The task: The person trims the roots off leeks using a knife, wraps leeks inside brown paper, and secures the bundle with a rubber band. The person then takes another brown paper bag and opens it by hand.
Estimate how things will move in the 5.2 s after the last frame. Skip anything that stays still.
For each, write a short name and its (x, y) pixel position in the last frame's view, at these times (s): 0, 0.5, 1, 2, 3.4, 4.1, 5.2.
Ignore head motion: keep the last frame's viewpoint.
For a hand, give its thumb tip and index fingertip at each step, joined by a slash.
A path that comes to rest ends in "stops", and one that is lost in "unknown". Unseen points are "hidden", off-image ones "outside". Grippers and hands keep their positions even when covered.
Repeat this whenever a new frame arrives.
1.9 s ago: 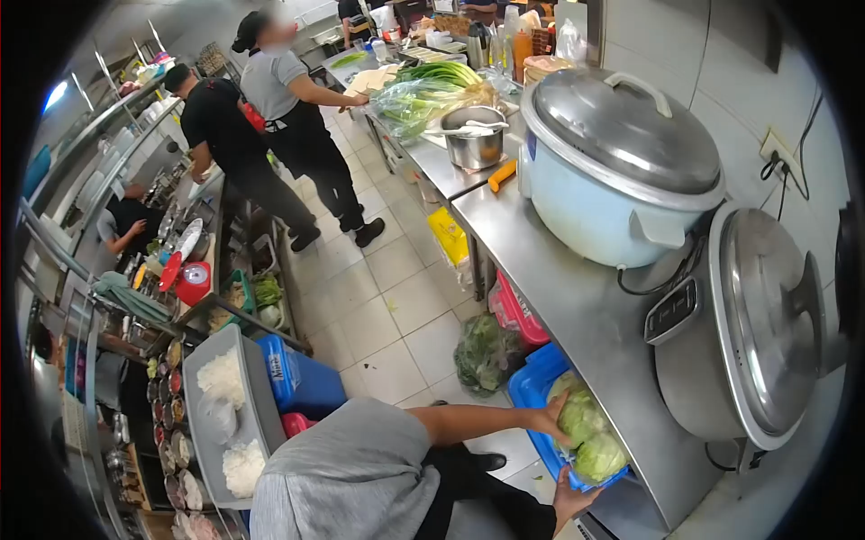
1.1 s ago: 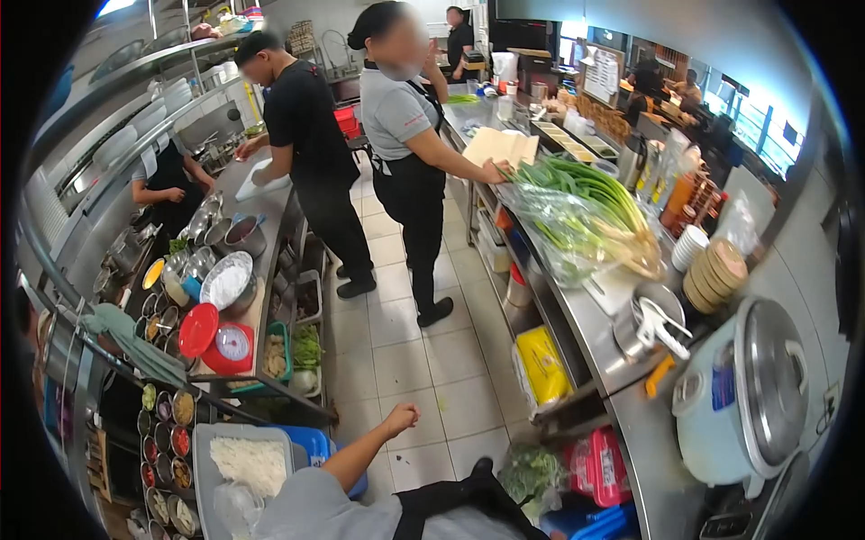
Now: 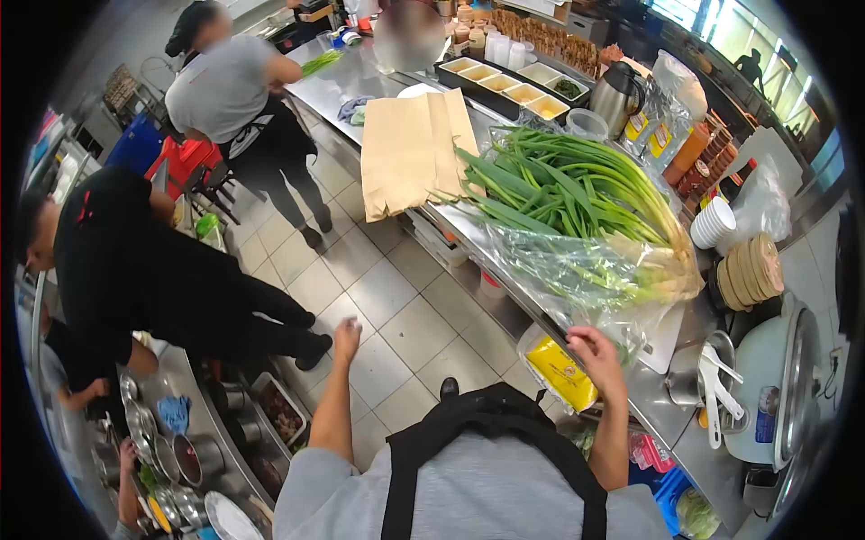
green and blue cleaning cloth: (354, 111) (354, 111) (359, 104) (382, 85) stops
clear plastic bag: (581, 281) (581, 281) (581, 281) (581, 281) (610, 309) (631, 317) (634, 309)
left hand: (361, 328)/(356, 320) (358, 202)/(346, 183) (361, 116)/(357, 99) (366, 83)/(357, 77) (601, 283)/(609, 283) (689, 284)/(686, 259) (669, 277)/(669, 277)
right hand: (571, 343)/(569, 333) (602, 255)/(599, 245) (422, 156)/(425, 150) (419, 160)/(430, 148) (647, 287)/(658, 281) (688, 300)/(687, 294) (682, 267)/(687, 273)

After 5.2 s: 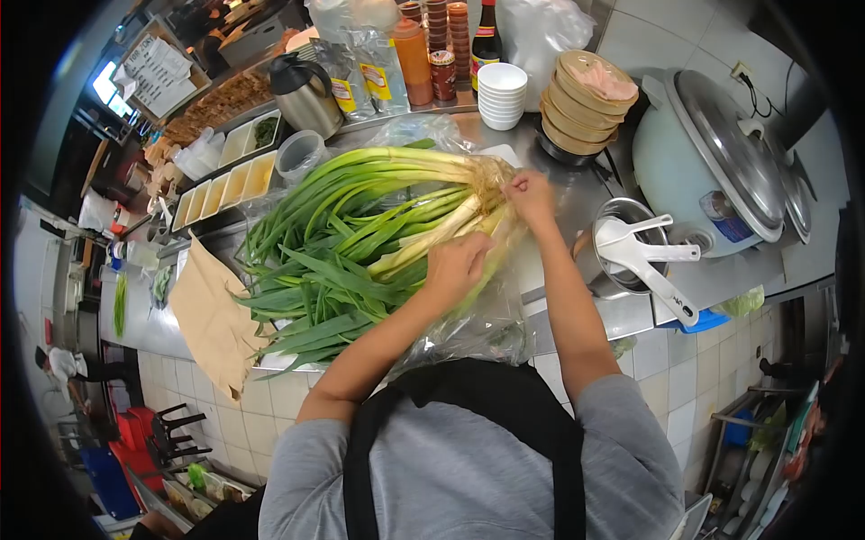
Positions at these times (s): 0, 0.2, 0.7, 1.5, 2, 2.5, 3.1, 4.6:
clear plastic bag: (487, 290) (485, 306) (431, 371) (472, 393) (491, 368) (510, 330) (472, 374) (472, 374)
bunch of thick leeks: (412, 259) (412, 259) (412, 259) (412, 259) (439, 260) (447, 270) (425, 283) (429, 283)
left hand: (486, 246)/(486, 244) (466, 290)/(472, 289) (367, 405)/(369, 411) (440, 422)/(448, 409) (457, 330)/(448, 305) (445, 321)/(447, 303) (393, 315)/(402, 298) (432, 249)/(426, 228)
right hand: (501, 187)/(512, 185) (505, 184)/(512, 184) (511, 184)/(520, 185) (547, 333)/(545, 336) (535, 291)/(539, 286) (556, 275)/(550, 262) (487, 302)/(501, 280) (440, 301)/(449, 289)

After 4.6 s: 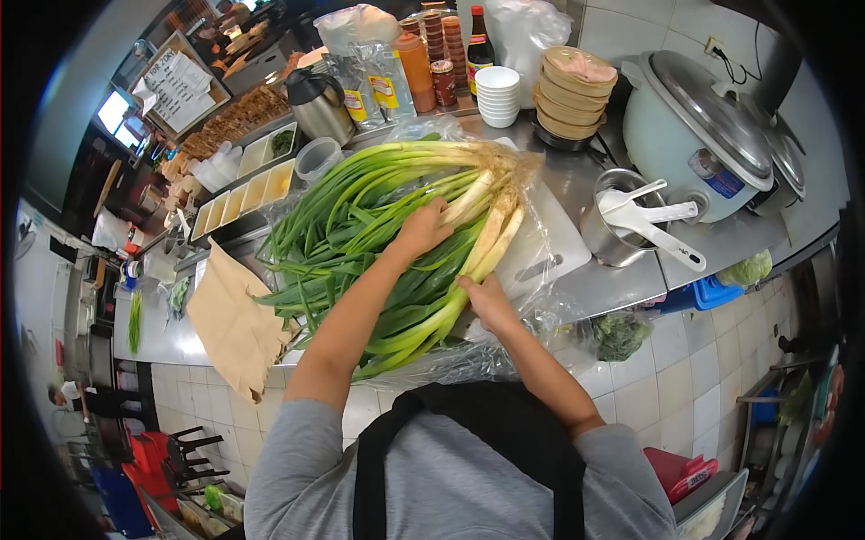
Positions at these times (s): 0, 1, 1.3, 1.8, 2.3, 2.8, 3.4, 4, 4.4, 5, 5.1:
bunch of thick leeks: (446, 277) (426, 276) (409, 264) (400, 243) (414, 231) (418, 223) (410, 230) (381, 210) (323, 193) (172, 202) (175, 216)
left hand: (449, 228)/(441, 211) (435, 315)/(421, 273) (395, 306)/(392, 258) (431, 250)/(411, 206) (453, 229)/(433, 206) (449, 226)/(435, 204) (444, 234)/(429, 217) (417, 216)/(409, 189) (342, 179)/(339, 148) (103, 153)/(112, 132) (89, 144)/(101, 124)
right hand: (460, 275)/(467, 266) (448, 257)/(450, 256) (423, 247)/(425, 242) (413, 238)/(422, 238) (456, 250)/(464, 241) (463, 237)/(472, 241) (463, 237)/(476, 244) (463, 243)/(488, 244) (463, 243)/(486, 245) (437, 252)/(456, 233) (403, 281)/(401, 258)

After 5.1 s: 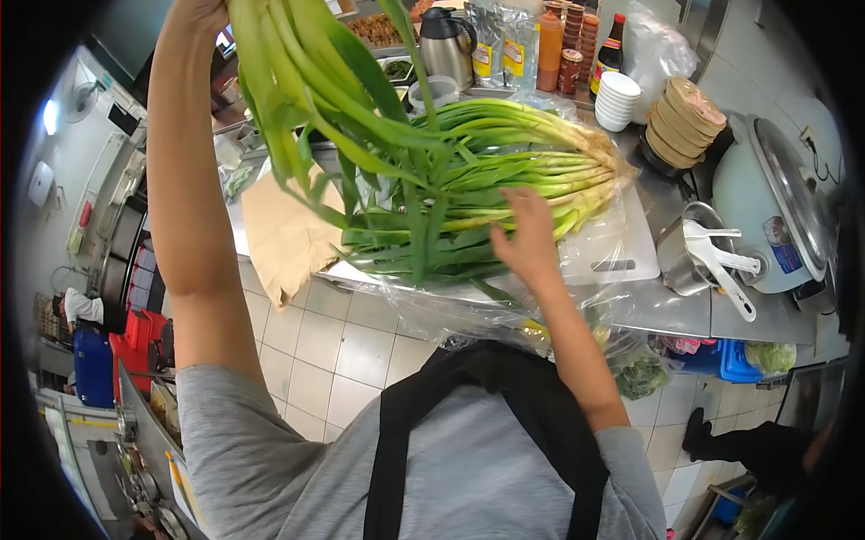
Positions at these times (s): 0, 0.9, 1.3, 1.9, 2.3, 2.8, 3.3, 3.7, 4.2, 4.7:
bunch of thick leeks: (304, 67) (142, 105) (146, 118) (500, 197) (502, 201) (498, 203) (502, 169) (471, 131) (481, 143) (515, 197)
right hand: (503, 221)/(511, 198) (442, 204)/(441, 197) (491, 192)/(490, 184) (519, 271)/(518, 249) (536, 273)/(535, 265) (503, 248)/(518, 231) (535, 242)/(535, 244) (526, 214)/(519, 219) (451, 216)/(446, 215) (456, 242)/(442, 255)

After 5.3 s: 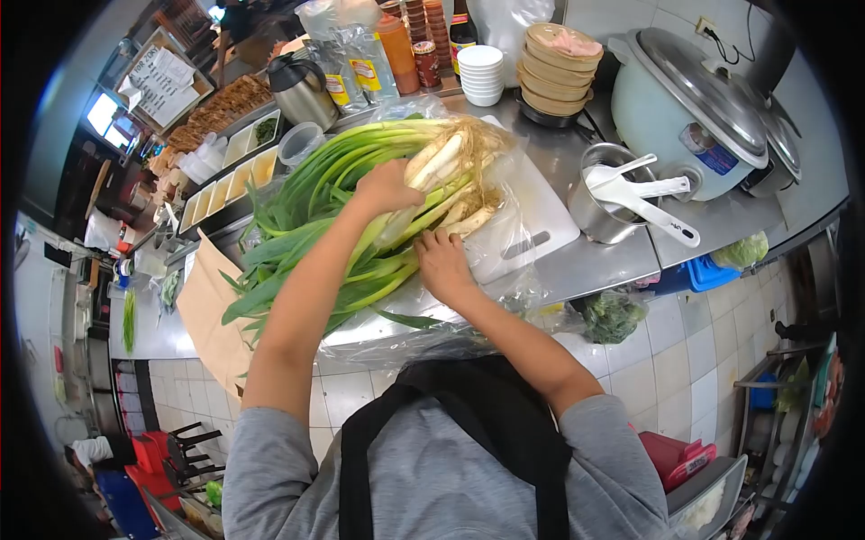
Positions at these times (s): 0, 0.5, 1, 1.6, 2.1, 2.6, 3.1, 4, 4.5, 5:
bunch of thick leeks: (378, 209) (376, 214) (378, 212) (394, 224) (415, 243) (420, 239) (421, 239) (423, 242) (412, 245) (409, 252)
long knife with orange handle: hidden hidden hidden hidden hidden hidden hidden (542, 245) (533, 244) (519, 218)
left hand: (419, 201)/(410, 178) (417, 203)/(410, 179) (418, 204)/(412, 178) (438, 217)/(425, 190) (472, 245)/(448, 207) (462, 249)/(452, 203) (463, 248)/(443, 212) (475, 246)/(457, 207) stops
right hand: (429, 262)/(420, 240) (422, 235)/(422, 236) (426, 235)/(427, 231) (447, 250)/(444, 237) (544, 285)/(549, 294) (653, 215)/(658, 204) (666, 251)/(669, 247) (564, 288)/(573, 287) (557, 270)/(567, 269) (535, 231)/(551, 228)

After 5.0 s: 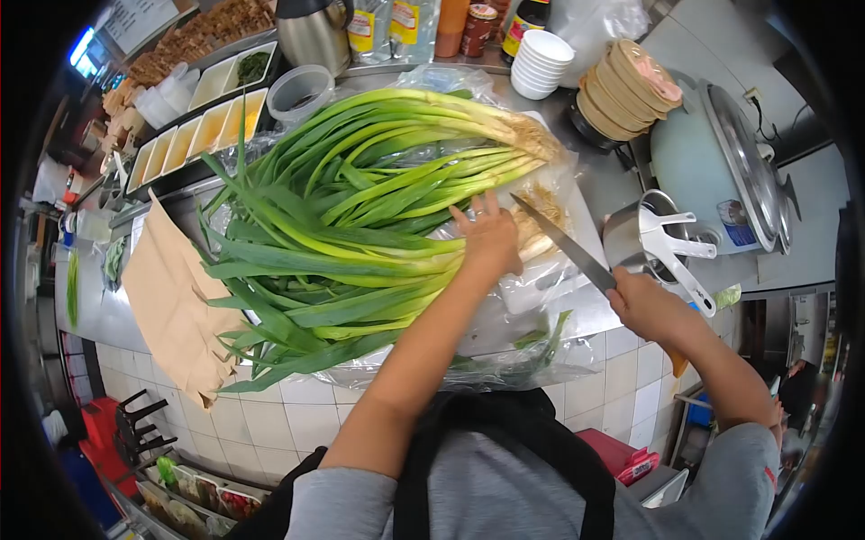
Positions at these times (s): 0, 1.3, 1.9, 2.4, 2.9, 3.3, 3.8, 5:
bunch of thick leeks: (432, 263) (438, 255) (456, 247) (466, 248) (455, 254) (444, 249) (455, 256) (433, 255)
long knife with orange handle: (595, 273) (541, 237) (552, 248) (559, 246) (556, 250) (570, 262) (606, 300) (588, 302)
left hand: (512, 270)/(496, 218) (513, 267)/(497, 223) (509, 262)/(501, 218) (508, 264)/(500, 214) (502, 273)/(492, 207) (499, 258)/(483, 211) (515, 273)/(502, 212) (481, 273)/(480, 224)
right hand: (613, 296)/(624, 293) (547, 265)/(551, 261) (561, 270)/(562, 261) (565, 261)/(567, 261) (565, 275)/(565, 269) (575, 287)/(580, 283) (609, 332)/(611, 338) (575, 323)/(572, 319)

